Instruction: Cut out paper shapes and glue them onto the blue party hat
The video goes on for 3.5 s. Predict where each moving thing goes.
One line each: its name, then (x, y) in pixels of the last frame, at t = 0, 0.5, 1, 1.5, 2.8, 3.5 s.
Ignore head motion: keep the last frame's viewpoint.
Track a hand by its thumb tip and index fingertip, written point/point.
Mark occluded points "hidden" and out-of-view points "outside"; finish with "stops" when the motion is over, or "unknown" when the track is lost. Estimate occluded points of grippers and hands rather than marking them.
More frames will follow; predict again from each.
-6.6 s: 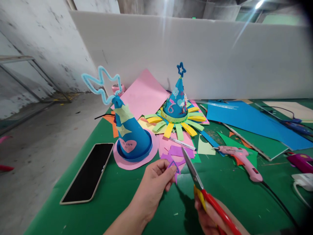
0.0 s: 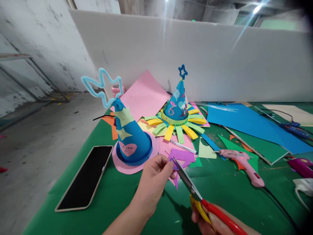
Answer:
red and yellow scissors: (199, 200) (198, 200) (197, 200) (197, 200) (202, 194) (200, 193)

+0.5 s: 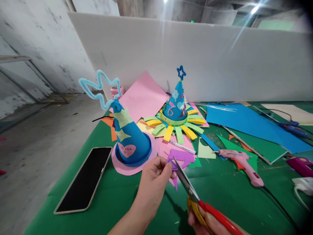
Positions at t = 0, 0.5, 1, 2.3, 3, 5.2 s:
red and yellow scissors: (197, 200) (196, 200) (196, 201) (201, 194) (199, 193) hidden

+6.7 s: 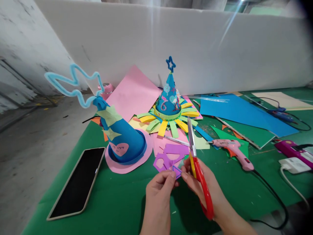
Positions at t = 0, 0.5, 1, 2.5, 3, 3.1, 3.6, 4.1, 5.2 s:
red and yellow scissors: (195, 160) (199, 158) (196, 160) hidden hidden hidden (199, 190) (199, 191) (201, 163)
small purple paper triangle: (177, 172) (177, 173) (179, 175) (169, 164) (169, 164) (169, 164) (169, 164) (169, 164) (174, 169)
left hand: (177, 172)/(177, 176) (176, 173)/(175, 179) (176, 171)/(177, 181) (172, 164)/(171, 169) (172, 164)/(172, 169) (172, 164)/(172, 169) (171, 164)/(171, 169) (172, 164)/(172, 170) (173, 165)/(176, 175)
right hand: (179, 172)/(185, 166) (186, 170)/(189, 165) (182, 172)/(187, 167) unknown

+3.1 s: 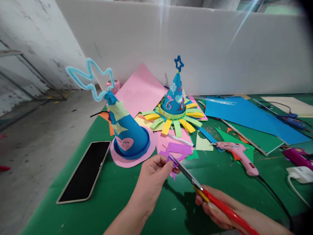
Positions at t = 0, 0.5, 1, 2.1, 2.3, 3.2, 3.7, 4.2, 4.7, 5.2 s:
red and yellow scissors: hidden (201, 189) (201, 190) (204, 163) (199, 157) (196, 154) (197, 175) (201, 191) stops
small purple paper triangle: (173, 161) (172, 161) (172, 161) (177, 166) (178, 169) (184, 176) (174, 172) (170, 169) (172, 170) (173, 171)
left hand: (175, 161)/(175, 166) (175, 161)/(174, 166) (175, 161)/(175, 167) (176, 162)/(179, 172) (177, 166)/(180, 177) (185, 176)/(187, 170) (173, 169)/(172, 172) (169, 166)/(169, 171) (174, 167)/(172, 170) (175, 168)/(173, 171)

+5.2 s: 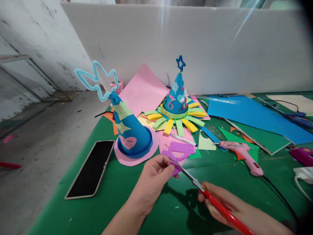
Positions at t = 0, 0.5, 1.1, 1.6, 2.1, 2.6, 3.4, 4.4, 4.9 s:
red and yellow scissors: (203, 191) (203, 190) (208, 153) stops
small purple paper triangle: (176, 168) (176, 169) (175, 166) (179, 178) (164, 162) (163, 166) (163, 164) (156, 160) (164, 175)
left hand: (178, 166)/(175, 169) (178, 166)/(177, 170) (173, 169)/(177, 169) (170, 181)/(185, 180) (162, 165)/(164, 168) (161, 162)/(161, 172) (162, 163)/(161, 169) (153, 160)/(154, 164) (159, 182)/(164, 180)
right hand: (216, 204)/(205, 205) (207, 205)/(204, 208) (211, 163)/(212, 153) (185, 167)/(184, 175) (165, 165)/(165, 169) (167, 164)/(169, 170) (171, 159)/(169, 158) unknown

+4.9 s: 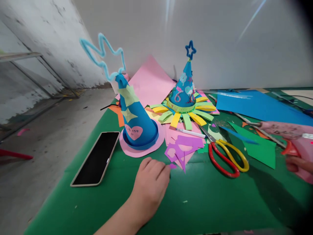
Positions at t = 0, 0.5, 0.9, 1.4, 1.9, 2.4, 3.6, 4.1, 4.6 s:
small purple paper triangle: (172, 166) (170, 178) (168, 178) stops
pink hot glue gun: hidden (246, 160) (212, 185) (203, 184) (203, 180) (203, 181) (208, 184) (206, 184) (203, 183)
left hand: (167, 172)/(172, 171) (165, 187)/(168, 184) (165, 192)/(167, 185) (165, 191)/(166, 185) (165, 191)/(166, 185) (165, 191)/(166, 185) (165, 192)/(166, 185) (165, 191)/(166, 185) (163, 190)/(164, 188)

